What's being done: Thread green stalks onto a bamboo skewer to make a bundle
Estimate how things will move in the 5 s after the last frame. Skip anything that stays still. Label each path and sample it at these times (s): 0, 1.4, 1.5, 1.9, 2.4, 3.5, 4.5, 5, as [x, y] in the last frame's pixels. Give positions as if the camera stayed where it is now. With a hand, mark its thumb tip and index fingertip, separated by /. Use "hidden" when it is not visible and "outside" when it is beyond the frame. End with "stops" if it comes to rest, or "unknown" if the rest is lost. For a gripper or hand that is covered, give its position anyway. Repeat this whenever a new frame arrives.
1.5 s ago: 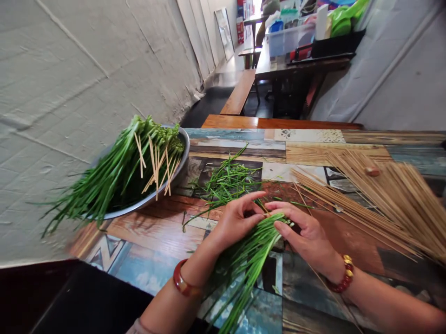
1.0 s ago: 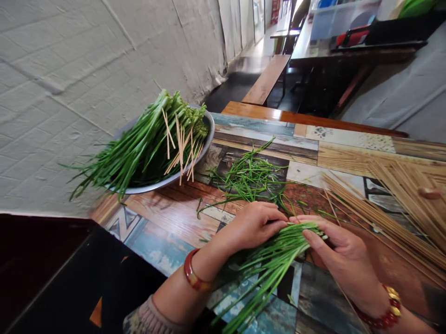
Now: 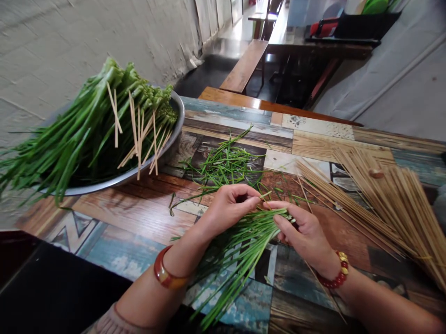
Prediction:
bunch of green chive stalks: [247, 241] [246, 242] [246, 242] [246, 242] [246, 242] [246, 243] [244, 241] [235, 256]
bamboo skewer: [314, 274] [313, 274] [312, 274] [312, 274] [312, 274] [310, 273] [309, 274] [321, 300]
left hand: [261, 200]/[263, 205] [261, 201]/[260, 207] [261, 200]/[260, 206] [261, 199]/[259, 206] [260, 201]/[261, 209] [262, 204]/[263, 210] [257, 204]/[257, 204] [180, 206]/[176, 212]
right hand: [273, 217]/[264, 209] [273, 217]/[261, 205] [273, 217]/[261, 205] [274, 217]/[262, 205] [273, 217]/[262, 208] [273, 215]/[267, 195] [272, 217]/[269, 212] [272, 224]/[268, 216]

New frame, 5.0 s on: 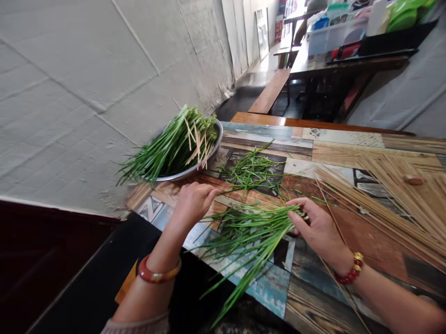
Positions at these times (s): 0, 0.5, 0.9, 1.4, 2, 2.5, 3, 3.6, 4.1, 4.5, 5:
bunch of green chive stalks: [256, 234] [262, 230] [263, 227] [260, 232] [262, 234] [269, 233] [268, 236] [248, 254] [245, 249] [248, 247] [249, 248]
bamboo skewer: [333, 278] [341, 281] [346, 280] [343, 289] [339, 287] [342, 290] [335, 291] [315, 297] [313, 300] [306, 298] [323, 299]
left hand: [219, 191]/[215, 197] [263, 174]/[265, 177] [271, 163]/[272, 167] [240, 179]/[234, 181] [251, 192]/[255, 192] [277, 199]/[277, 202] [278, 207]/[281, 210] [276, 222]/[273, 229] [243, 209]/[244, 211] [249, 213]/[253, 210] [264, 212]/[261, 215]
right hand: [288, 212]/[286, 207] [289, 211]/[285, 207] [290, 211]/[285, 207] [289, 214]/[284, 209] [288, 214]/[284, 209] [297, 203]/[291, 191] [295, 204]/[287, 204] [286, 222]/[282, 224] [295, 174]/[285, 151] [296, 229]/[310, 233] [297, 228]/[301, 216]

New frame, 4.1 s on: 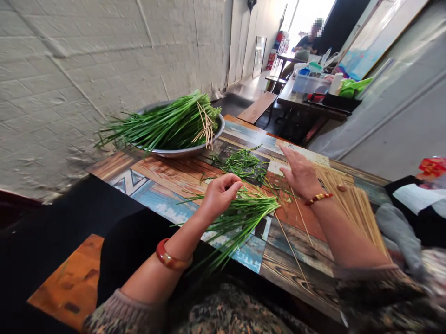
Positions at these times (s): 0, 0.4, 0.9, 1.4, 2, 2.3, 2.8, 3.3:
bunch of green chive stalks: [240, 215] [243, 214] [249, 209] [263, 204] [271, 214] stops
bamboo skewer: [289, 243] [285, 243] [299, 234] [311, 227] [315, 241] [313, 239] [314, 241] [315, 243]
left hand: [244, 184]/[243, 187] [246, 190]/[248, 189] [256, 191]/[253, 194] [268, 183]/[267, 186] [273, 194]/[273, 197] [274, 197]/[275, 199] stops
right hand: [282, 167]/[278, 148] [274, 210]/[283, 214] [277, 207]/[280, 200] [282, 211]/[283, 191] [281, 209]/[275, 204] [281, 210]/[274, 206] [280, 211]/[273, 203] [280, 211]/[277, 195]

